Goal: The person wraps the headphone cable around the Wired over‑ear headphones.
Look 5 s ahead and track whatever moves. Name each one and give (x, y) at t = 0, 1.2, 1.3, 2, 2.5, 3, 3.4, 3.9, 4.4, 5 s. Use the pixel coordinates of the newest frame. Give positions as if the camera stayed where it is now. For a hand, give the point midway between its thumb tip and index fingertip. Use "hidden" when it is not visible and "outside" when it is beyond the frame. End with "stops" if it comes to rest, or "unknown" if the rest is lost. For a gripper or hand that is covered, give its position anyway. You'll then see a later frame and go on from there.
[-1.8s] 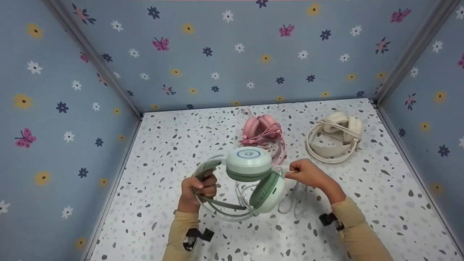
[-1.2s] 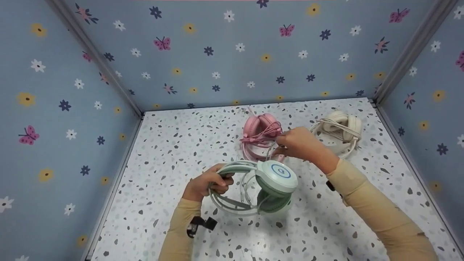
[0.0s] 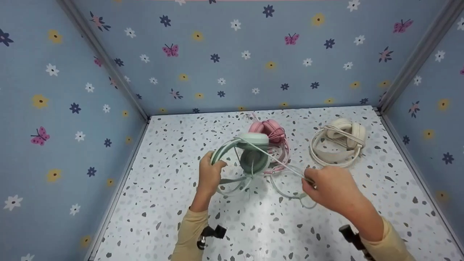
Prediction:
mint green wired headphones: (243, 161) (182, 133) (185, 134) (197, 134) (220, 141) (212, 143) (218, 152) (246, 186) (261, 196) (261, 168)
left hand: (217, 157) (157, 154) (157, 154) (164, 158) (182, 163) (174, 163) (176, 165) (204, 181) (232, 188) (236, 166)
right hand: (298, 178) (344, 196) unknown

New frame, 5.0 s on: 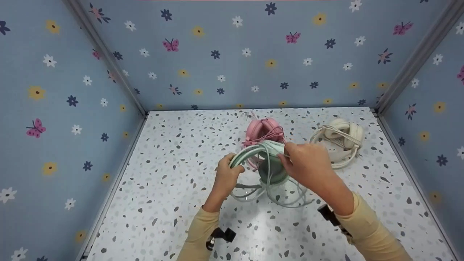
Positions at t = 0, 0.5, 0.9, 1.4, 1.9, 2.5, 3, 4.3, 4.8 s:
mint green wired headphones: (260, 165) (242, 151) (212, 141) (201, 148) (237, 203) (258, 174) (260, 156) (238, 159) (250, 198)
left hand: (235, 163) (211, 159) (182, 157) (163, 162) (198, 189) (239, 178) (237, 167) (195, 169) (211, 190)
right hand: (279, 155) (277, 194) (294, 200) (311, 192) (309, 153) (295, 138) (307, 165) (303, 194) (291, 170)

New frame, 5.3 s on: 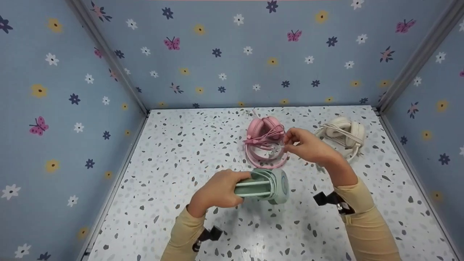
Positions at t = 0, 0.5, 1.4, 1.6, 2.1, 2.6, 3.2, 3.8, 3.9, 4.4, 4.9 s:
mint green wired headphones: (262, 186) (256, 157) (264, 164) (265, 166) (264, 170) (255, 190) (253, 191) (220, 156) (216, 152) (209, 145) (211, 147)
left hand: (239, 188) (234, 166) (235, 179) (238, 180) (236, 186) (236, 179) (235, 185) (206, 155) (202, 150) (196, 142) (195, 144)
right hand: (279, 144) (277, 165) (279, 172) (281, 167) (279, 162) (266, 175) (265, 177) (287, 191) (287, 195) (290, 199) (292, 202)

